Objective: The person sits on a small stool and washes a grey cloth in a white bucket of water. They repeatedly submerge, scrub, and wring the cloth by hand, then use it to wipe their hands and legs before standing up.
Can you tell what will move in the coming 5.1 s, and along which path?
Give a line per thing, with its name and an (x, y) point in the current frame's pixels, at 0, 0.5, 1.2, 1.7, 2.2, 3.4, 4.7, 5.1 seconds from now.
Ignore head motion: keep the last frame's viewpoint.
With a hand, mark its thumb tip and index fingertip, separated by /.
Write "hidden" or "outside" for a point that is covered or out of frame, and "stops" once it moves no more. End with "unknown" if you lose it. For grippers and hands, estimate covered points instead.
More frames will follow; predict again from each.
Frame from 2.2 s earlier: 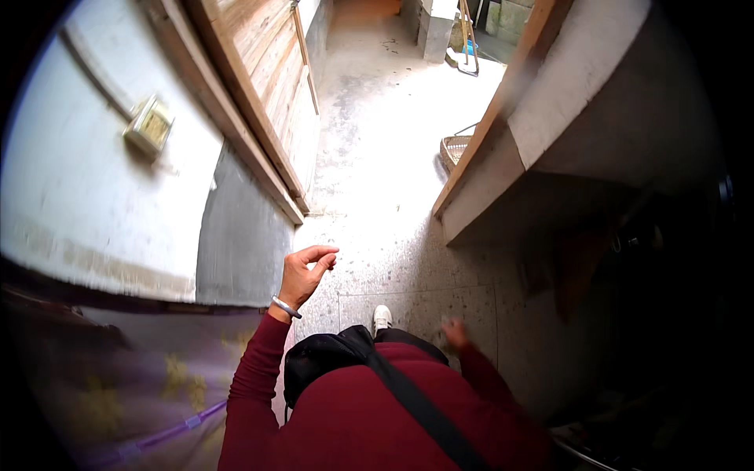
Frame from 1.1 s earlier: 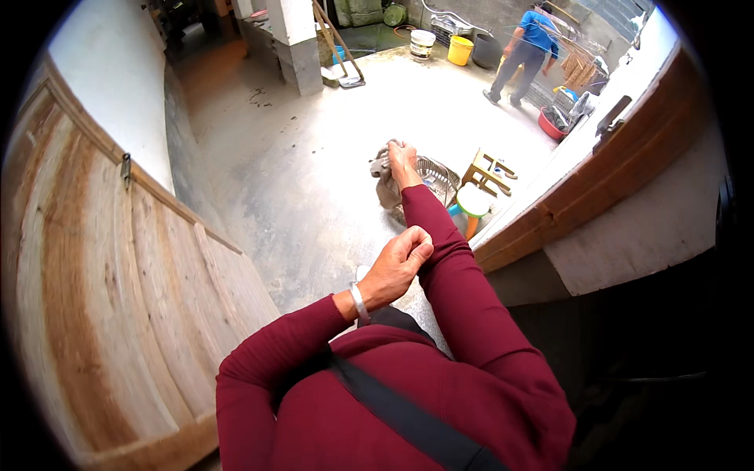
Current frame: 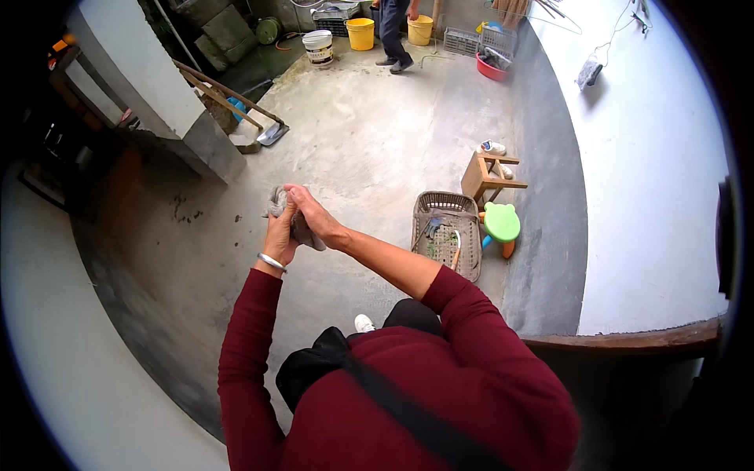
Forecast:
grey cloth: (295, 218) (264, 177) (215, 156) (246, 122) (324, 98) (312, 99) (297, 112) (306, 112)
small wooden stool: (490, 177) (490, 177) (490, 177) (490, 177) (490, 177) (490, 177) (490, 177) (462, 140)
left hand: (293, 196)/(298, 194) (251, 160)/(254, 163) (213, 145)/(210, 149) (251, 122)/(245, 120) (321, 101)/(324, 96) (310, 88)/(312, 94) (299, 110)/(294, 113) (309, 109)/(304, 113)
right hand: (294, 191)/(287, 190) (226, 208)/(228, 193) (202, 144)/(206, 144) (198, 124)/(209, 123) (259, 81)/(260, 84) (409, 148)/(406, 150) (472, 170)/(485, 171) (457, 125)/(467, 130)

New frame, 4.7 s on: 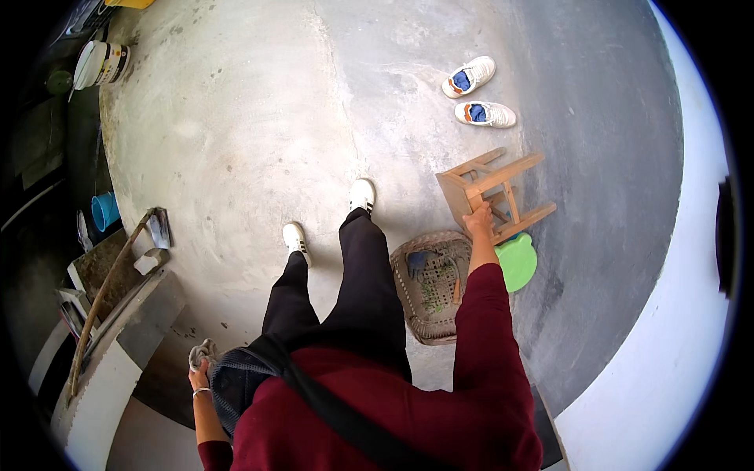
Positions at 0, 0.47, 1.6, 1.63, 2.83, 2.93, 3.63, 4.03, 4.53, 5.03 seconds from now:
grey cloth: (203, 356) (212, 353) (103, 226) (100, 222) (48, 136) (46, 132) (55, 107) (57, 113) (53, 114) (55, 82)
small wooden stool: (489, 197) (435, 177) (222, 22) (218, 20) (139, 18) (141, 19) (128, 20) (127, 19) (120, 31) (120, 31)
left hand: (204, 357)/(199, 352) (209, 351)/(206, 346) (101, 226)/(100, 224) (98, 223)/(97, 221) (45, 136)/(47, 138) (43, 131)/(45, 133) (51, 107)/(53, 110) (53, 113)/(54, 117) (51, 112)/(50, 119) (54, 83)/(51, 89)
right hand: (464, 217)/(484, 204) (425, 177)/(446, 167) (207, 40)/(226, 14) (204, 40)/(221, 13) (142, 30)/(146, 25) (143, 30)/(148, 28) (132, 19)/(138, 15) (139, 15)/(132, 12) (143, 11)/(136, 10) (120, 25)/(115, 28)

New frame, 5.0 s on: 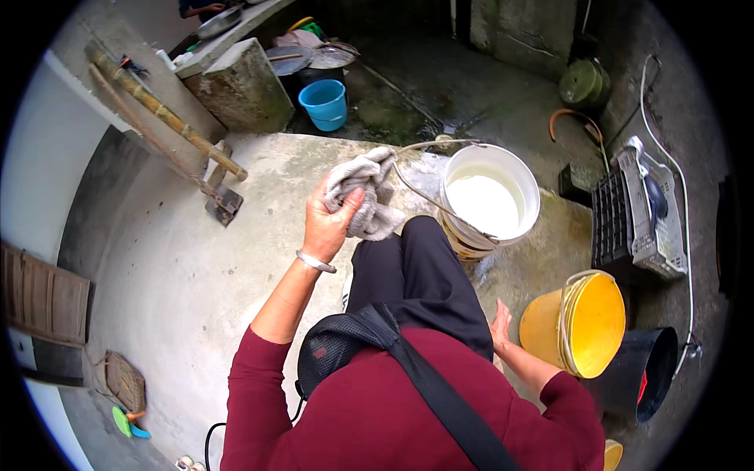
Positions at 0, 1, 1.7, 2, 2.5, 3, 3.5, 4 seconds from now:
grey cloth: (365, 193) (269, 245) (472, 159) (483, 157) (490, 202) (490, 202) (490, 202) (450, 214)
white bucket with metal handle: (487, 201) (487, 201) (487, 201) (487, 201) (477, 202) (479, 203) (453, 217) (452, 216)
left hand: (357, 193)/(354, 172) (265, 240)/(258, 223) (459, 147)/(473, 143) (470, 146)/(478, 143) (473, 210)/(465, 178) (456, 237)/(457, 239) (398, 212)/(402, 222) (419, 219)/(436, 206)
right hand: (471, 320)/(489, 298) (316, 331)/(312, 321) (490, 161)/(489, 146) (498, 156)/(508, 142) (515, 204)/(529, 197) (520, 225)/(518, 225) (463, 262)/(470, 267) (453, 231)/(451, 230)

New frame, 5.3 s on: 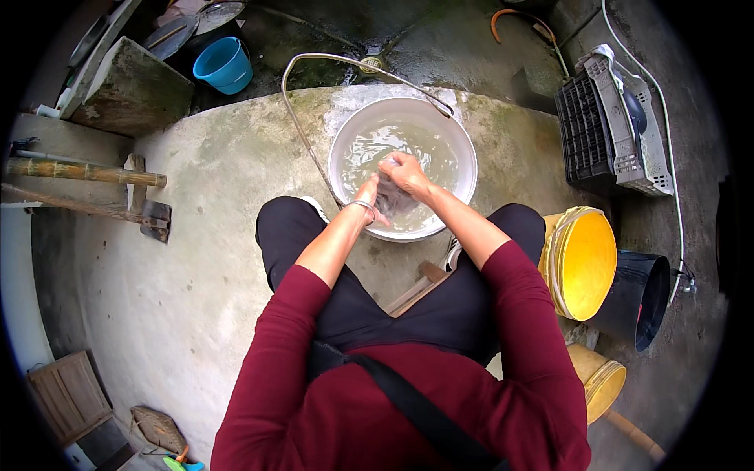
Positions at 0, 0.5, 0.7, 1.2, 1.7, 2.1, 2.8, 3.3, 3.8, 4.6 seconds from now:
grey cloth: (390, 188) (402, 172) (402, 165) (398, 175) (404, 170) (420, 156) (383, 168) (358, 172) (383, 171) (362, 170)
left hand: (376, 172)/(382, 181) (388, 149)/(401, 156) (373, 154)/(362, 153) (379, 170)/(362, 173) (374, 146)/(390, 153) (399, 144)/(406, 152) (356, 163)/(361, 162) (347, 148)/(370, 152) (368, 150)/(383, 156) (348, 149)/(372, 159)
right hand: (381, 167)/(384, 168) (403, 133)/(405, 142) (432, 139)/(435, 147) (410, 154)/(419, 144) (382, 156)/(379, 156) (408, 134)/(414, 144) (403, 154)/(421, 140) (354, 174)/(362, 179) (395, 138)/(403, 145) (353, 176)/(362, 176)

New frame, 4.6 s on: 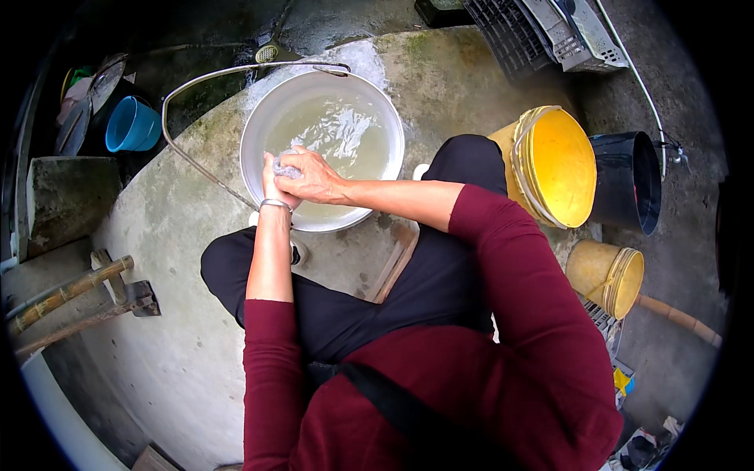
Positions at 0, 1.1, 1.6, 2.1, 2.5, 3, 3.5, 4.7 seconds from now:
grey cloth: (286, 170) (311, 165) (320, 157) (297, 149) (287, 170) (309, 162) (284, 169) (307, 168)
left hand: (267, 153)/(295, 151) (293, 150)/(289, 125) (294, 147)/(270, 143) (281, 147)/(303, 153) (288, 139)/(307, 137) (279, 152)/(298, 167) (268, 151)/(299, 152) (277, 157)/(290, 179)
right hand: (276, 182)/(287, 177) (320, 169)/(303, 147) (338, 157)/(340, 123) (291, 173)/(294, 164) (276, 146)/(291, 151) (317, 151)/(324, 130) (282, 181)/(291, 175) (308, 152)/(320, 136)

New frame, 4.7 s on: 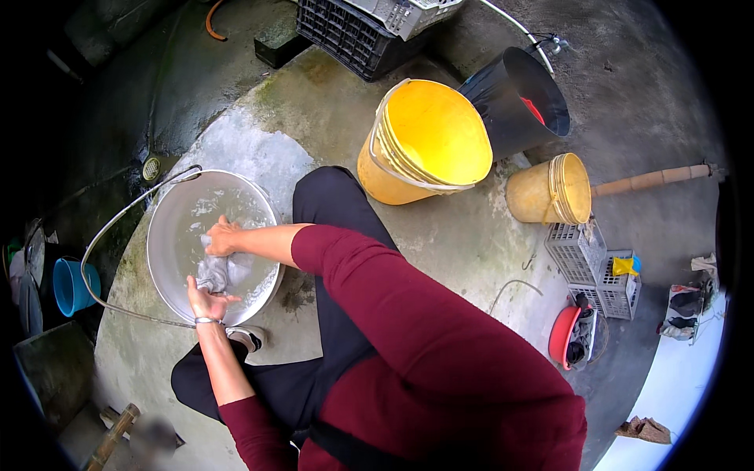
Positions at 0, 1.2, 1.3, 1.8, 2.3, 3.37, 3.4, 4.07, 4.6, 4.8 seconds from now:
grey cloth: (216, 270) (216, 267) (220, 269) (202, 284) (215, 252) (206, 275) (204, 279) (215, 260) (209, 274) (204, 278)
left hand: (187, 275)/(210, 285) (182, 277)/(205, 267) (186, 271)/(208, 265) (182, 267)/(200, 251) (193, 254)/(207, 247) (198, 254)/(210, 248) (198, 255)/(208, 250) (181, 274)/(201, 262) (188, 268)/(210, 252) (193, 261)/(211, 255)
right hand: (207, 257)/(211, 236) (216, 269)/(221, 242) (214, 252)/(220, 219) (188, 302)/(198, 294) (189, 231)/(205, 229) (184, 300)/(194, 290) (181, 299)/(192, 291) (209, 250)/(218, 232) (189, 286)/(196, 284) (185, 302)/(198, 293)

